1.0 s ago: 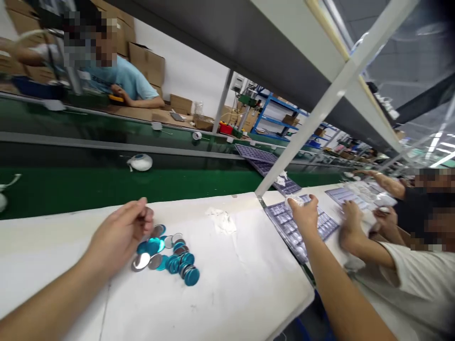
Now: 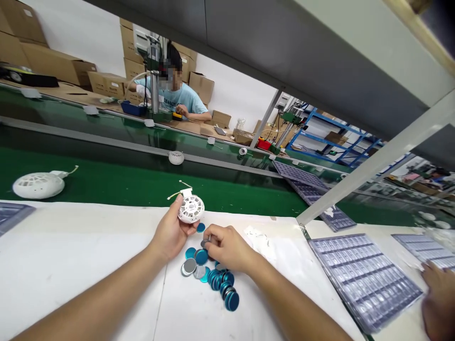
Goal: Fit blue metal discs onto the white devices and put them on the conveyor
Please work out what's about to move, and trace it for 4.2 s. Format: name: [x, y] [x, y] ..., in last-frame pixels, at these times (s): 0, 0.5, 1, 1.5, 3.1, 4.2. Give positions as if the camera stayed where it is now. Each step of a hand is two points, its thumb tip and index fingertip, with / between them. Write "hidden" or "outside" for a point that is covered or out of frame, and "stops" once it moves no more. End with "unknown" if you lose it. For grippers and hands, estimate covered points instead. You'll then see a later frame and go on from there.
white round vented device: [191, 209] [211, 225] [216, 228] [222, 230] [202, 202] [125, 144]
white round vented device: hidden hidden hidden hidden [368, 240] [186, 206]
blue metal disc: [205, 243] [233, 239] [223, 240] [226, 236] [196, 191] hidden
left hand: [185, 194]/[196, 200] [211, 213]/[215, 216] [221, 223]/[221, 224] [228, 235]/[226, 222] [187, 190]/[198, 194] [182, 193]/[191, 202]
right hand: [208, 246]/[202, 245] [233, 233]/[232, 241] [227, 243]/[226, 238] [226, 237]/[234, 225] [367, 238]/[376, 238] [209, 232]/[215, 230]

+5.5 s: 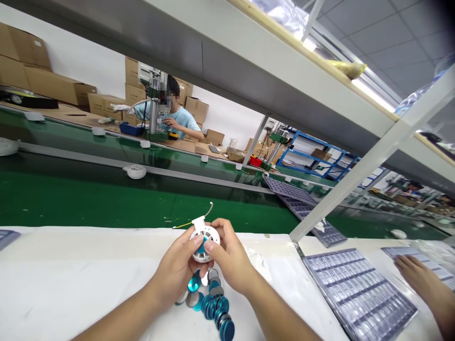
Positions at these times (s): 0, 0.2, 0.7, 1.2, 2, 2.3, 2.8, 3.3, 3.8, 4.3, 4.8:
white round vented device: [205, 242] [210, 247] [208, 246] [196, 216] [200, 180] stops
white round vented device: hidden hidden [356, 271] [362, 263] [188, 227] [198, 233] [205, 241] [210, 242] stops
blue metal disc: [203, 246] [208, 254] [203, 250] hidden hidden hidden hidden hidden hidden hidden hidden
blue metal disc: hidden hidden hidden hidden hidden [210, 277] [216, 268] [222, 251] [218, 246] [217, 248] [212, 251]
left hand: [206, 233]/[214, 233] [208, 241]/[217, 232] [210, 240]/[214, 227] [182, 207]/[194, 213] [180, 215]/[193, 216] [179, 213]/[201, 225] [193, 222]/[202, 243] [206, 234]/[209, 225] [208, 238]/[209, 226] [211, 239]/[208, 224] [217, 248]/[208, 229]
right hand: [205, 241]/[209, 229] [209, 249]/[215, 227] [227, 238]/[223, 210] [356, 254]/[368, 255] [214, 265]/[210, 259] [214, 275]/[218, 272] [214, 269]/[222, 268] [226, 251]/[220, 247] [223, 242]/[224, 245] [221, 243]/[224, 249] [217, 247]/[223, 246]

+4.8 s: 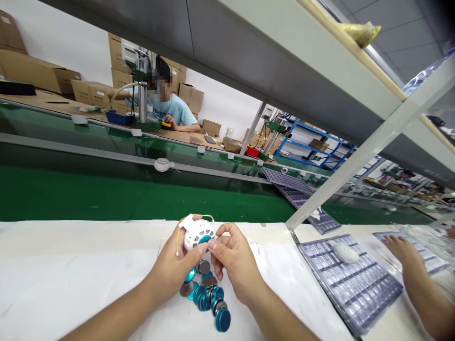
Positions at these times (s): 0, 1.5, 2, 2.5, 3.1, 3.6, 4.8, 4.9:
white round vented device: [200, 236] [215, 260] [140, 207] [69, 157] stops
white round vented device: [346, 252] [346, 252] [356, 240] [311, 238] [175, 233] [193, 235] [211, 252] [216, 256]
blue metal disc: [205, 242] [221, 268] hidden hidden hidden hidden hidden hidden
blue metal disc: hidden hidden hidden hidden [207, 266] [220, 253] [214, 258] [218, 266]
left hand: [209, 239]/[201, 219] [220, 261]/[221, 239] unknown
right hand: [210, 238]/[217, 236] [222, 273]/[207, 236] [330, 227]/[346, 221] unknown

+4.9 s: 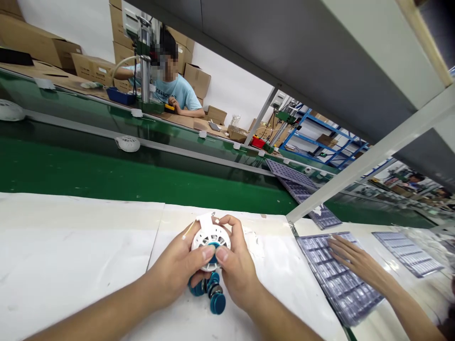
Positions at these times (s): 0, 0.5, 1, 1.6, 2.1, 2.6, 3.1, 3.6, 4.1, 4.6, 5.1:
white round vented device: [211, 246] [221, 244] [177, 182] [139, 143] stops
white round vented device: hidden [361, 250] [355, 246] [227, 225] [180, 207] [201, 222] [206, 229] [216, 237] [219, 243] [220, 244] [217, 239]
blue metal disc: [214, 253] [207, 245] hidden hidden hidden hidden hidden hidden hidden hidden hidden
blue metal disc: hidden hidden hidden hidden hidden [213, 233] [211, 235] [209, 244] [210, 255] [212, 252] [210, 244]
left hand: [215, 243]/[217, 239] [207, 231]/[211, 220] [177, 193]/[179, 193] [209, 219]/[217, 216] [177, 194]/[186, 201] [199, 212]/[205, 211] [208, 219]/[212, 218] [212, 237]/[214, 222] [214, 243]/[218, 225] [217, 246]/[217, 221] [220, 250]/[222, 224]
right hand: [218, 247]/[218, 225] [248, 224]/[251, 199] [355, 238]/[364, 239] [219, 230]/[242, 202] [201, 243]/[193, 246] [216, 237]/[215, 232] [213, 236]/[211, 232] [212, 239]/[210, 221] [212, 255]/[205, 230] [216, 245]/[205, 225] [221, 237]/[205, 225]

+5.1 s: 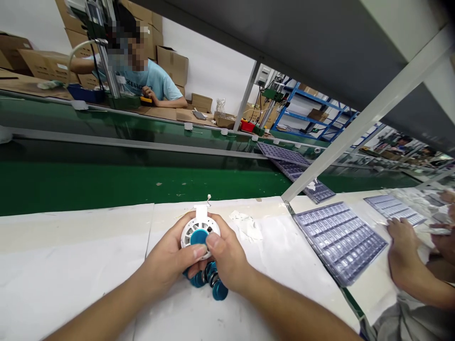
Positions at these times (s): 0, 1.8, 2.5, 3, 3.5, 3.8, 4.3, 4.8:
white round vented device: [200, 237] outside outside outside outside outside hidden hidden
blue metal disc: hidden [231, 281] [230, 288] [251, 282] [224, 277] [227, 274] [230, 287] [232, 298]
left hand: [209, 245]/[212, 217] [224, 270]/[229, 259] [196, 219]/[212, 238] [206, 233]/[224, 235] [221, 251]/[229, 265] [221, 251]/[232, 262] [233, 292]/[233, 249] [234, 293]/[239, 253]

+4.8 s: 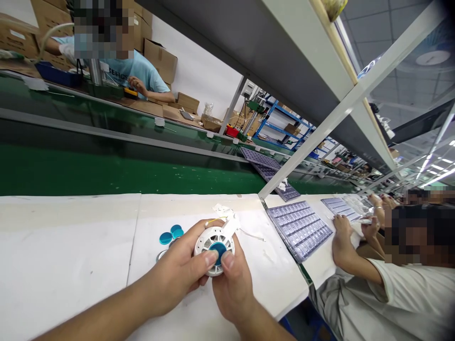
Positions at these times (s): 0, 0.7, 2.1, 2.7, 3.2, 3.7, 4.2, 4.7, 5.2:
white round vented device: hidden [148, 189] outside outside outside hidden hidden hidden hidden
white round vented device: hidden hidden [192, 223] [199, 231] [197, 237] [209, 244] [208, 239] [182, 172] [182, 172]
blue metal disc: hidden [211, 253] [214, 252] [225, 249] [208, 243] [211, 250] [209, 241] [185, 198] [171, 173]
left hand: [219, 248]/[222, 228] [147, 183]/[161, 188] [186, 204]/[194, 228] [195, 215]/[203, 225] [203, 221]/[210, 223] [217, 245]/[219, 222] [210, 230]/[217, 224] [183, 202]/[185, 205] [204, 264]/[212, 246]
right hand: [226, 251]/[206, 234] [253, 222]/[249, 220] [213, 253]/[211, 248] [227, 249]/[223, 244] [214, 243]/[208, 241] [217, 247]/[211, 225] [223, 233]/[204, 216] [228, 223]/[225, 225] [301, 208]/[307, 207]

